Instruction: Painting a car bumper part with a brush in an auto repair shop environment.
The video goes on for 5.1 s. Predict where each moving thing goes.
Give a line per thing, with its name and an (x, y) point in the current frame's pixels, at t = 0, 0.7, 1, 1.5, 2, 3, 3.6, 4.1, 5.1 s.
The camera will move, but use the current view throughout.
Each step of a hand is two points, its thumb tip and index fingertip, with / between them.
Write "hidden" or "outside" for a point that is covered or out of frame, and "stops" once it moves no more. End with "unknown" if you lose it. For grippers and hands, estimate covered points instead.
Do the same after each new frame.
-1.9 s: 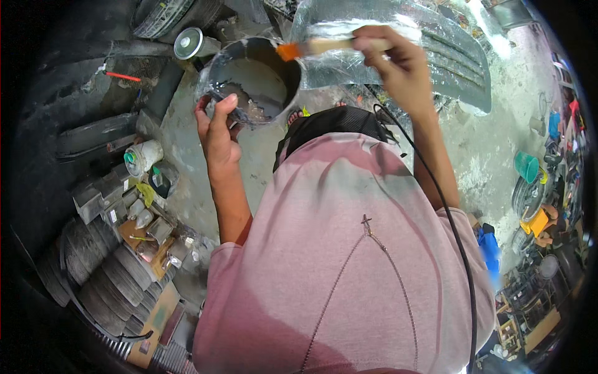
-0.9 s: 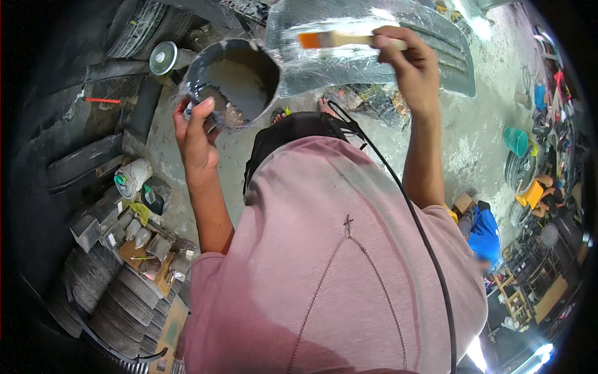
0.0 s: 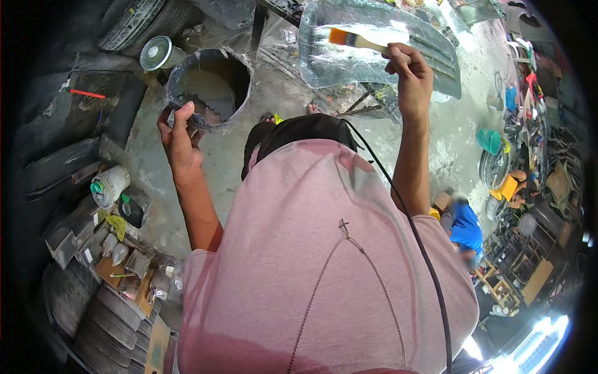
orange-bristled paintbrush: (364, 43) (350, 65) (364, 58) (372, 57) (364, 54) (356, 54) (382, 56) (349, 60) (370, 61)
dark plastic resin container: (209, 89) (217, 86) (206, 93) (213, 100) (222, 96) (222, 99) (230, 95) (242, 94) (248, 105)
left hand: (190, 105)/(175, 104) (199, 96)/(186, 91) (184, 105)/(174, 102) (189, 112)/(177, 109) (197, 107)/(186, 102) (197, 109)/(186, 104) (203, 107)/(192, 98) (217, 102)/(204, 92) (225, 123)/(226, 115)
right hand: (395, 50)/(389, 47) (371, 67)/(368, 67) (389, 68)/(384, 64) (387, 62)/(387, 61) (380, 59)/(380, 55) (377, 52)/(377, 49) (392, 58)/(391, 51) (377, 77)/(373, 67) (386, 70)/(382, 64)

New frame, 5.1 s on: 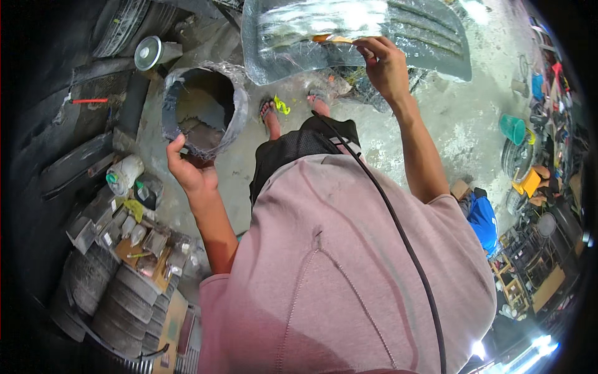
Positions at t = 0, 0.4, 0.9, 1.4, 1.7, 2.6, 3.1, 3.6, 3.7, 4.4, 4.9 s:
orange-bristled paintbrush: (341, 39) (336, 39) (352, 58) (332, 50) (263, 54) (292, 47) (323, 48) (292, 46) (285, 51) (359, 37) (348, 42)
dark plastic resin container: (204, 112) (197, 122) (202, 109) (222, 90) (223, 83) (194, 109) (202, 101) (233, 74) (242, 69) (219, 88) (212, 92)
left hand: (180, 136)/(187, 124) (171, 152)/(175, 137) (175, 138)/(179, 120) (197, 109)/(178, 105) (204, 101)/(184, 100) (174, 134)/(169, 127) (179, 126)/(173, 118) (208, 92)/(187, 88) (219, 84)/(193, 81) (198, 108)/(187, 104) (190, 114)/(178, 107)
right hand: (363, 47)/(357, 41) (366, 52)/(357, 42) (370, 71)/(361, 63) (362, 65)/(355, 54) (283, 49)/(278, 43) (311, 37)/(312, 37) (346, 45)/(347, 43) (336, 52)/(323, 43) (318, 53)/(310, 47) (382, 47)/(378, 38) (375, 49)/(364, 41)

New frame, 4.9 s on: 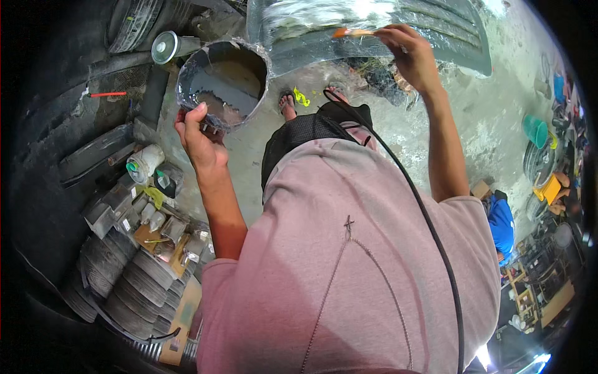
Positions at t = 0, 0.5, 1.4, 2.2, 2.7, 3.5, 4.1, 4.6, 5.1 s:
orange-bristled paintbrush: (360, 33) (387, 33) (362, 66) (386, 24) (403, 67) outside (384, 34) (385, 14) (380, 6)
dark plastic resin container: (222, 84) (235, 82) (306, 86) (373, 91) (383, 98) (392, 93) (392, 93) (393, 91) (398, 97)
left hand: (200, 106)/(191, 99) (211, 103)/(194, 96) (291, 104)/(266, 96) (365, 112)/(333, 109) (384, 117)/(352, 125) (398, 116)/(361, 121) (396, 110)/(359, 119) (398, 105)/(362, 115) (410, 104)/(372, 113)
right hand: (388, 40)/(376, 31) (410, 55)/(404, 43) (396, 67)/(385, 64) (409, 26)/(400, 20) (424, 56)/(416, 52) outside (402, 19)/(393, 19) (408, 5)/(398, 1) outside

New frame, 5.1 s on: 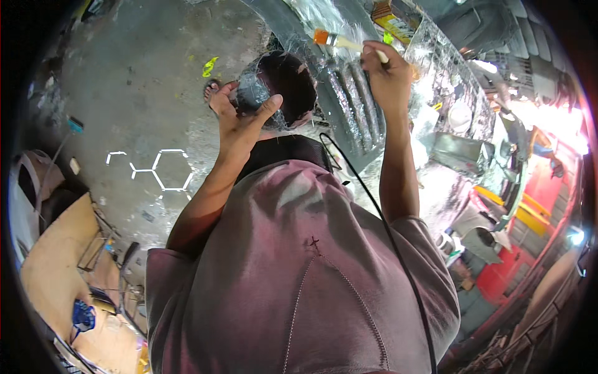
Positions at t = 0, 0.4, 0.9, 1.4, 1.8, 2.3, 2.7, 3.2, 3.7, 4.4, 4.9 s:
orange-bristled paintbrush: (349, 45) (318, 25) (332, 16) (327, 50) (325, 35) (350, 83) (311, 34) (326, 81) (302, 43) (369, 144) hidden
dark plastic resin container: (276, 91) (272, 90) (270, 89) (276, 87) (276, 88) (271, 88) (270, 89) (273, 95) (268, 94) (256, 92) (261, 93)
left hand: (278, 98)/(244, 85) (285, 95)/(244, 79) (285, 95)/(240, 79) (285, 95)/(246, 78) (285, 94)/(248, 79) (281, 93)/(245, 77) (283, 94)/(246, 76) (263, 105)/(236, 85) (249, 104)/(226, 91) (237, 99)/(210, 89) (239, 96)/(217, 86)
right hand: (365, 51)/(364, 46) (328, 28)/(332, 28) (342, 14)/(341, 11) (338, 64)/(335, 60) (340, 50)/(336, 43) (375, 93)/(368, 87) (328, 20)/(324, 17) (351, 97)/(336, 90) (319, 42)/(311, 38) (379, 153)/(372, 145) (348, 53)/(347, 53)

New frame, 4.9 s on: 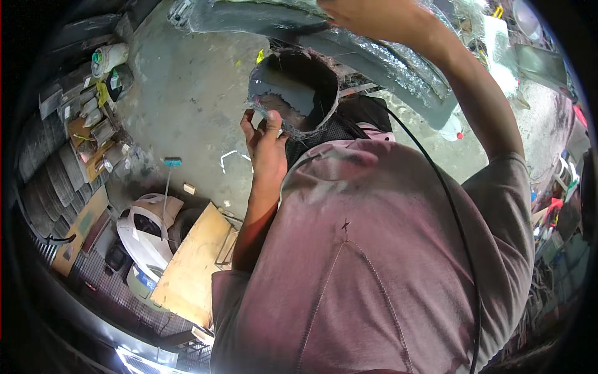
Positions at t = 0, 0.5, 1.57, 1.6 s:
left hand: (271, 112)/(254, 106) (273, 108)/(256, 102) (264, 106)/(244, 100) (263, 105)/(244, 100)
right hand: (338, 9)/(340, 7) outside (382, 62)/(380, 50) (381, 62)/(379, 51)

